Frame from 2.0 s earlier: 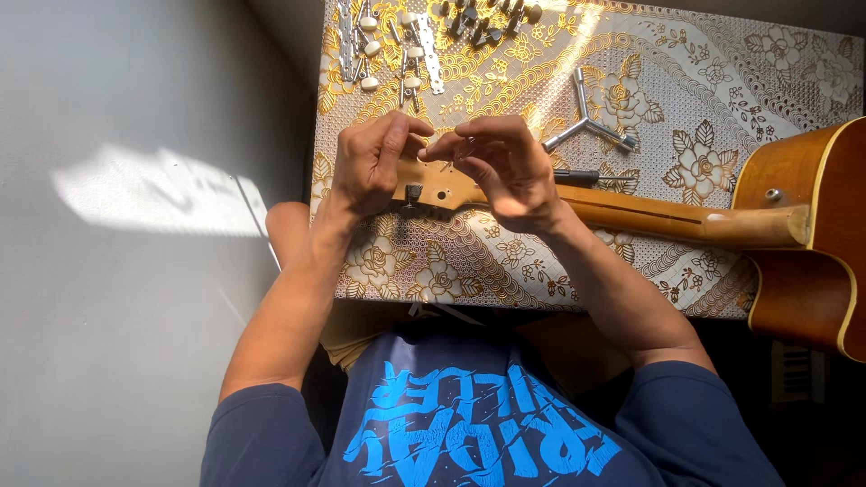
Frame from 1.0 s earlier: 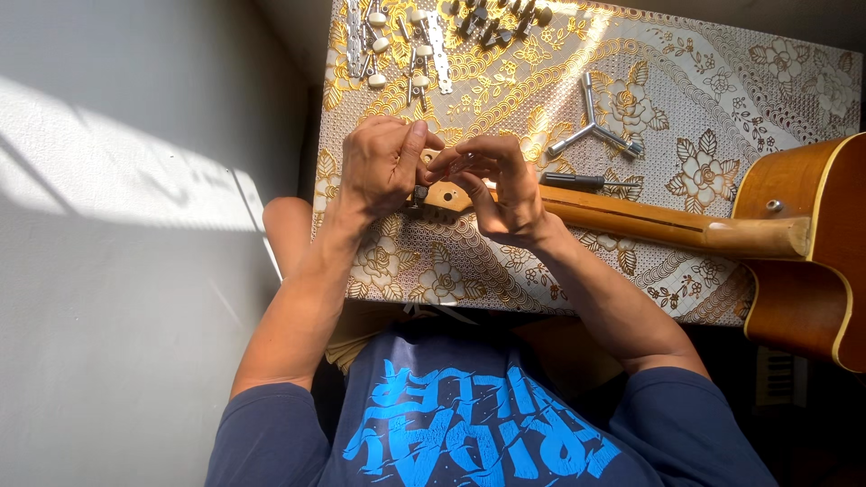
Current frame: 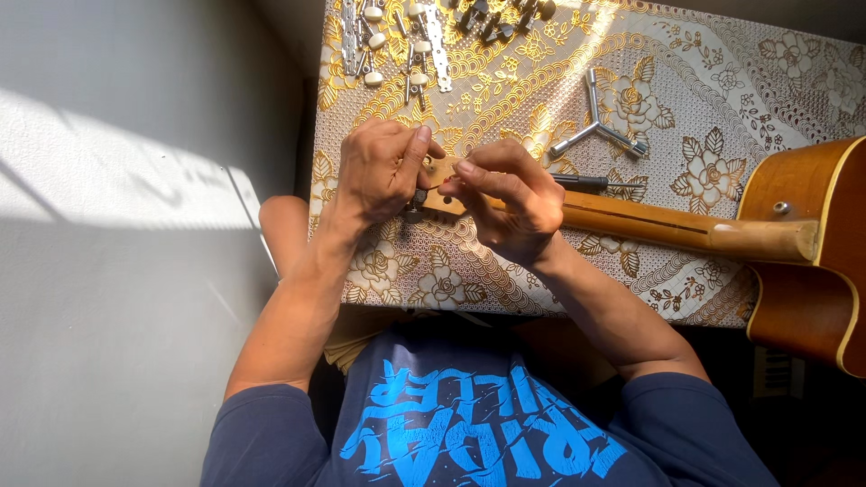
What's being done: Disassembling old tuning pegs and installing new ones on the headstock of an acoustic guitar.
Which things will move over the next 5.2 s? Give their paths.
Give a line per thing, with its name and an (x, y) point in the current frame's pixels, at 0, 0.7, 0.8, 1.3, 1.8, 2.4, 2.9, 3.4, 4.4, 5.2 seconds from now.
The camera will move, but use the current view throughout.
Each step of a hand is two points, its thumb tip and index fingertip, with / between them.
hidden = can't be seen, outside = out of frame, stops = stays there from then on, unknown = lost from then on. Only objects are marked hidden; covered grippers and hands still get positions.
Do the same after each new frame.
left hand: (430, 131)/(442, 161) (430, 129)/(442, 163) (431, 130)/(442, 164) (435, 172)/(430, 180) (434, 195)/(427, 193) (429, 204)/(424, 190) (432, 200)/(424, 189) (427, 198)/(425, 195) (424, 191)/(430, 191) (424, 191)/(432, 191)
right hand: (449, 182)/(455, 170) (446, 186)/(448, 177) (446, 187)/(445, 178) (451, 190)/(444, 185) (451, 183)/(447, 181) (452, 173)/(457, 167) (449, 180)/(448, 173) (458, 192)/(458, 181) (460, 190)/(462, 177) (457, 192)/(465, 178)

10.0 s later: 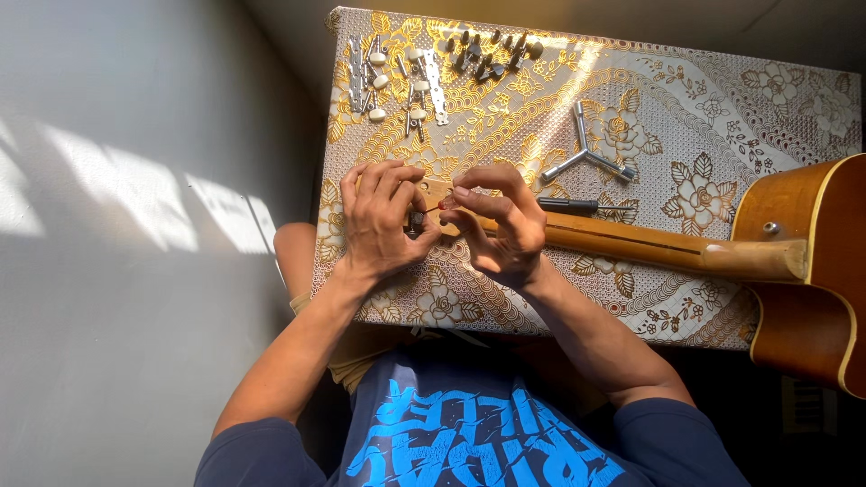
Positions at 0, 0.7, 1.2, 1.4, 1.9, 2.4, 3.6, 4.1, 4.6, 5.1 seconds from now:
right hand: (447, 209)/(456, 191) (445, 204)/(446, 196) (443, 207)/(446, 195) (441, 206)/(436, 198) (445, 204)/(443, 195) (449, 202)/(442, 195) (442, 208)/(437, 194) (447, 204)/(439, 198) (447, 203)/(439, 194) (449, 201)/(444, 191)

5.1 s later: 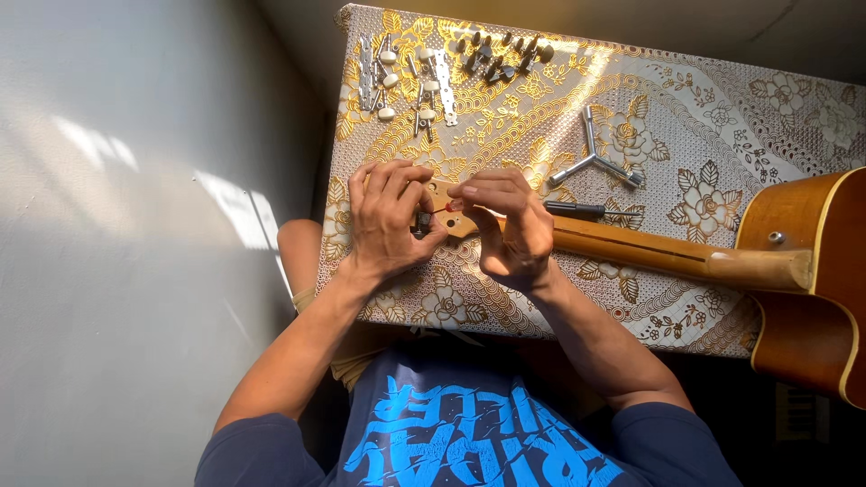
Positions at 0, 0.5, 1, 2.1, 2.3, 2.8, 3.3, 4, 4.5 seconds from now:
right hand: (462, 203)/(458, 193) (461, 205)/(460, 195) (456, 206)/(455, 196) (456, 211)/(455, 202) (463, 210)/(450, 203) (459, 208)/(458, 198) stops

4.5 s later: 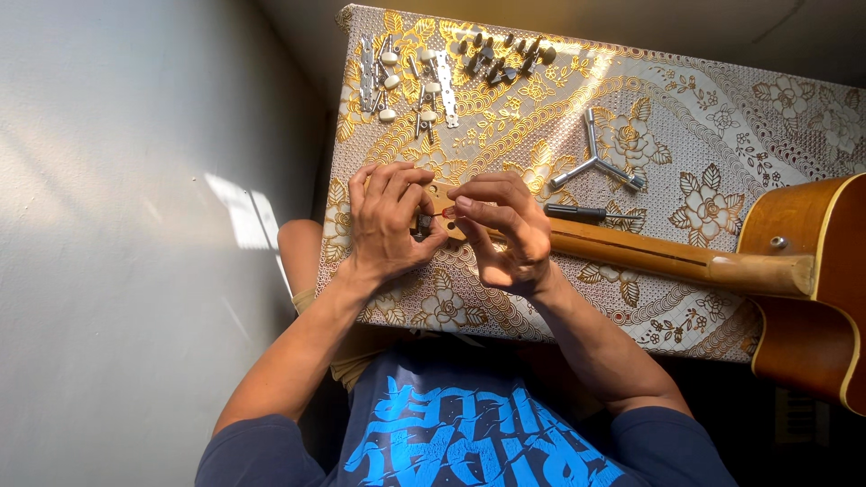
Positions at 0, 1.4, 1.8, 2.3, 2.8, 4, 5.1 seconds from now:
small screwdriver with clear red handle: (448, 212) (446, 213) (445, 207) (444, 201) (460, 163) (495, 161) (495, 161)
left hand: (431, 222)/(424, 217) (434, 220)/(425, 215) (438, 223)/(423, 212) (429, 222)/(422, 207) (433, 222)/(424, 215) (417, 202)/(429, 198) (421, 207)/(420, 211)
right hand: (456, 217)/(453, 204) (467, 213)/(443, 208) (449, 216)/(432, 230) (445, 195)/(416, 200) (466, 163)/(464, 157) (428, 224)/(426, 211) (427, 221)/(420, 204)

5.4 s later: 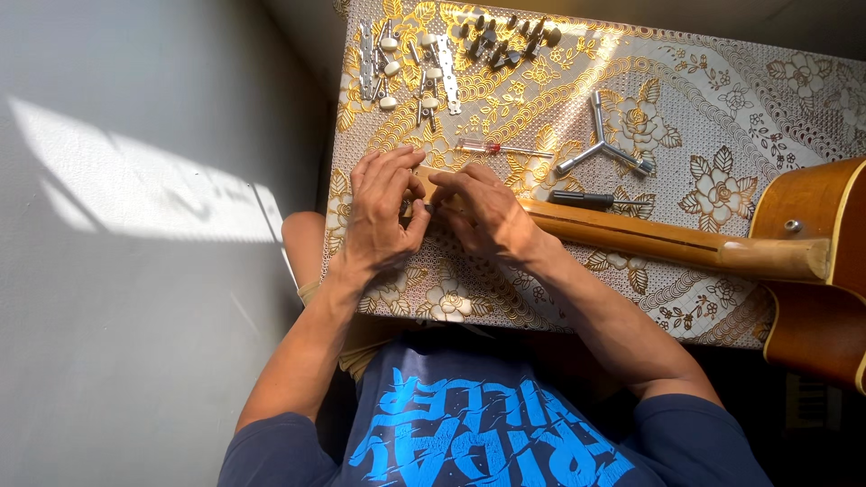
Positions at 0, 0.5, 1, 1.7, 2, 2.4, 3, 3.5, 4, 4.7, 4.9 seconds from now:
black tuning peg: hidden (426, 213) (428, 212) (429, 209) (427, 207) (425, 208) (423, 208) (426, 206) (438, 196) hidden hidden
left hand: (421, 204)/(421, 202) (432, 219)/(421, 206) (432, 218)/(423, 207) (435, 216)/(424, 206) (433, 214)/(428, 203) (435, 214)/(428, 201) (432, 214)/(424, 203) (430, 208)/(426, 200) (427, 200)/(428, 184) (421, 205)/(424, 200) (420, 204)/(423, 201)
right hand: (438, 207)/(429, 183) (434, 199)/(416, 183) (442, 201)/(419, 171) (447, 194)/(431, 162) (452, 195)/(447, 154) (441, 201)/(428, 178) (440, 201)/(436, 206) (441, 202)/(435, 200) (449, 196)/(451, 195) (547, 40)/(547, 54) (538, 36)/(533, 44)

